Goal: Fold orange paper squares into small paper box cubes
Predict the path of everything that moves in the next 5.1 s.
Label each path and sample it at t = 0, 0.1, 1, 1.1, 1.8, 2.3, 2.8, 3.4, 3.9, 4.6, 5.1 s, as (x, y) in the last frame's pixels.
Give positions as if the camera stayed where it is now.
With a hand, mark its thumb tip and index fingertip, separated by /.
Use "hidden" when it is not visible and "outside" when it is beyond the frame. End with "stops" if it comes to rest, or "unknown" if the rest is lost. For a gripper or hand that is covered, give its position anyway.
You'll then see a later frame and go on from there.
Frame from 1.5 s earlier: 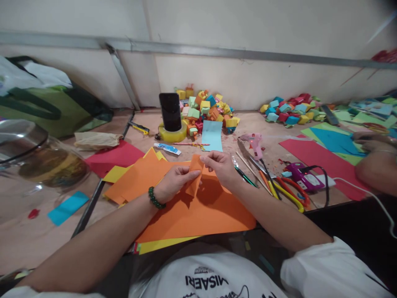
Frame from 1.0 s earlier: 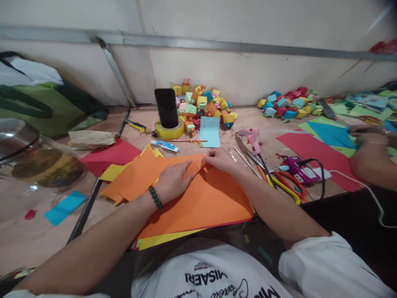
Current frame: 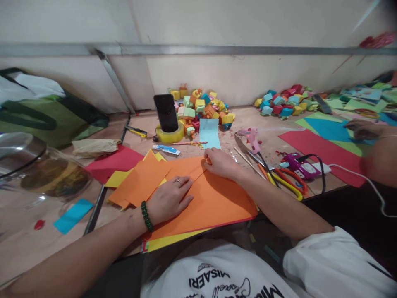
left hand: (190, 194)/(193, 182) (190, 196)/(193, 181) (192, 200)/(193, 184) (192, 201)/(192, 183) (191, 202)/(191, 184) (191, 202)/(192, 185) (190, 203)/(192, 186) (189, 201)/(193, 185) (189, 201)/(193, 185) (189, 187)/(190, 172) (192, 188)/(187, 168)
right hand: (208, 162)/(205, 159) (208, 162)/(203, 164) (205, 162)/(210, 156) (206, 160)/(209, 154) (206, 159)/(211, 158) (189, 176)/(195, 172) (191, 172)/(195, 168) (198, 178)/(204, 171) (205, 162)/(208, 159) (206, 173)/(203, 165) (198, 166)/(197, 160)

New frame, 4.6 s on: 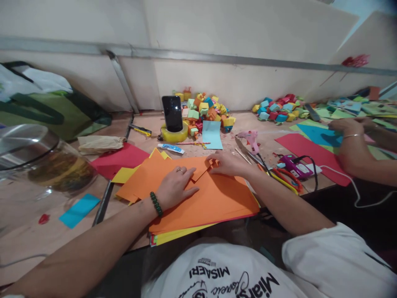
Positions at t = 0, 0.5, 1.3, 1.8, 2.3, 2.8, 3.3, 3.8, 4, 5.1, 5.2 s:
left hand: (194, 184)/(194, 170) (198, 184)/(193, 166) (195, 179)/(196, 165) (191, 190)/(202, 192) (197, 197)/(198, 195) (200, 198)/(208, 193) (199, 199)/(209, 194) (199, 199)/(209, 193) (199, 199)/(208, 193) (201, 207)/(207, 196) (202, 208)/(207, 197)
right hand: (209, 171)/(207, 164) (204, 164)/(202, 158) (208, 162)/(202, 154) (210, 170)/(203, 166) (205, 168)/(206, 168) (203, 167)/(201, 167) (204, 169)/(199, 167) (203, 168)/(200, 165) (203, 167)/(202, 168) (206, 181)/(196, 156) (207, 182)/(196, 155)

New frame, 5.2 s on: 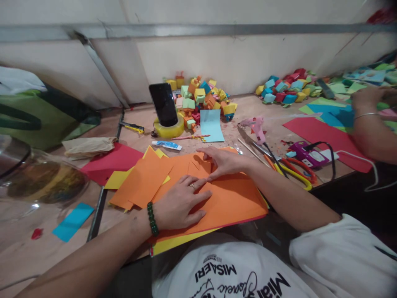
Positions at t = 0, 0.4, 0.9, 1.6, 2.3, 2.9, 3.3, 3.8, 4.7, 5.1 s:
folded orange paper square: (199, 171) (200, 171) (200, 173) (200, 176) (200, 177) (199, 178) (200, 181) (199, 180) (207, 187) (208, 187)
left hand: (204, 210)/(210, 197) (203, 210)/(210, 196) (203, 213)/(213, 197) (200, 216)/(209, 200) (198, 213)/(201, 205) (192, 203)/(197, 203) (193, 203)/(191, 206) (191, 186)/(189, 177) (190, 184)/(193, 181) (191, 185)/(197, 183)
right hand: (208, 181)/(195, 151) (210, 161)/(201, 147) (202, 161)/(201, 145) (208, 184)/(199, 148) (206, 181)/(202, 147) (209, 188)/(200, 154) (190, 173)/(195, 161) (197, 162)/(204, 165) unknown

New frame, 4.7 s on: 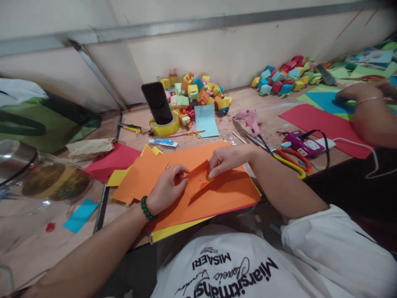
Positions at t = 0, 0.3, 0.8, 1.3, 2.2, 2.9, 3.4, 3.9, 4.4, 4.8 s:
folded orange paper square: (201, 180) (202, 180) (206, 189) (204, 189) (187, 158) (181, 170) (181, 168) (177, 165) (180, 160) (182, 154)
left hand: (185, 178)/(188, 175) (186, 179)/(192, 177) (201, 195)/(204, 190) (194, 196)/(191, 199) (172, 169)/(170, 178) (179, 166)/(183, 162) (182, 168)/(182, 163) (176, 163)/(177, 165) (165, 158)/(169, 147) (178, 171)/(179, 163)

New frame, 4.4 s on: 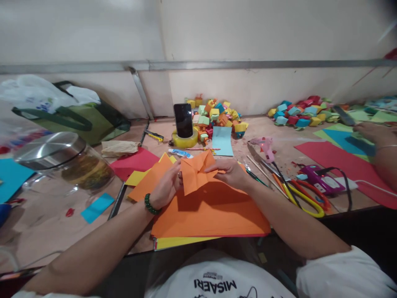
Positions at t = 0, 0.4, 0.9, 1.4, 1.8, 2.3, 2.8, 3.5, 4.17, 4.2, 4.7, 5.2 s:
left hand: (186, 167)/(189, 158) (195, 182)/(196, 174) (194, 175)/(194, 174) (191, 169)/(181, 159) (193, 170)/(190, 166) (192, 171)/(189, 166) (191, 172)/(190, 167) (193, 174)/(191, 172) (193, 173)/(191, 169) (193, 173)/(191, 169) (190, 173)/(190, 167) (186, 167)/(185, 174)
right hand: (209, 174)/(204, 174) (205, 174)/(205, 170) (203, 177)/(202, 175) (201, 167)/(210, 172) (201, 167)/(204, 159) (201, 168)/(202, 168) (201, 171)/(201, 165) (203, 171)/(201, 168) (204, 170)/(201, 164) (204, 170)/(201, 164) (207, 171)/(201, 167) (217, 173)/(206, 173)

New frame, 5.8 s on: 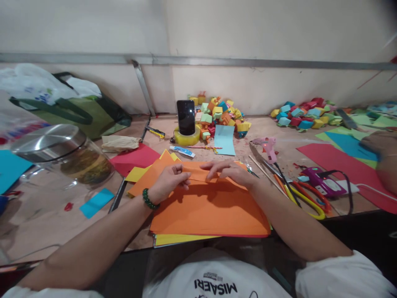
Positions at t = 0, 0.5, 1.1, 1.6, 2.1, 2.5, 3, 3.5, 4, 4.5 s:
left hand: (195, 175)/(187, 176) (199, 175)/(194, 175) (198, 174)/(195, 179) (199, 174)/(196, 180) (197, 176)/(191, 179) (198, 177)/(191, 178) (198, 176)/(191, 177) (197, 175)/(190, 174) (198, 177)/(189, 178) (200, 176)/(193, 183)
right hand: (219, 174)/(209, 175) (201, 180)/(203, 183) (199, 181)/(203, 184) (198, 185)/(205, 187) (201, 184)/(205, 184) (204, 183)/(206, 183) (206, 183)/(202, 179) (203, 183)/(205, 174) (203, 187)/(205, 177) (202, 177)/(204, 183)

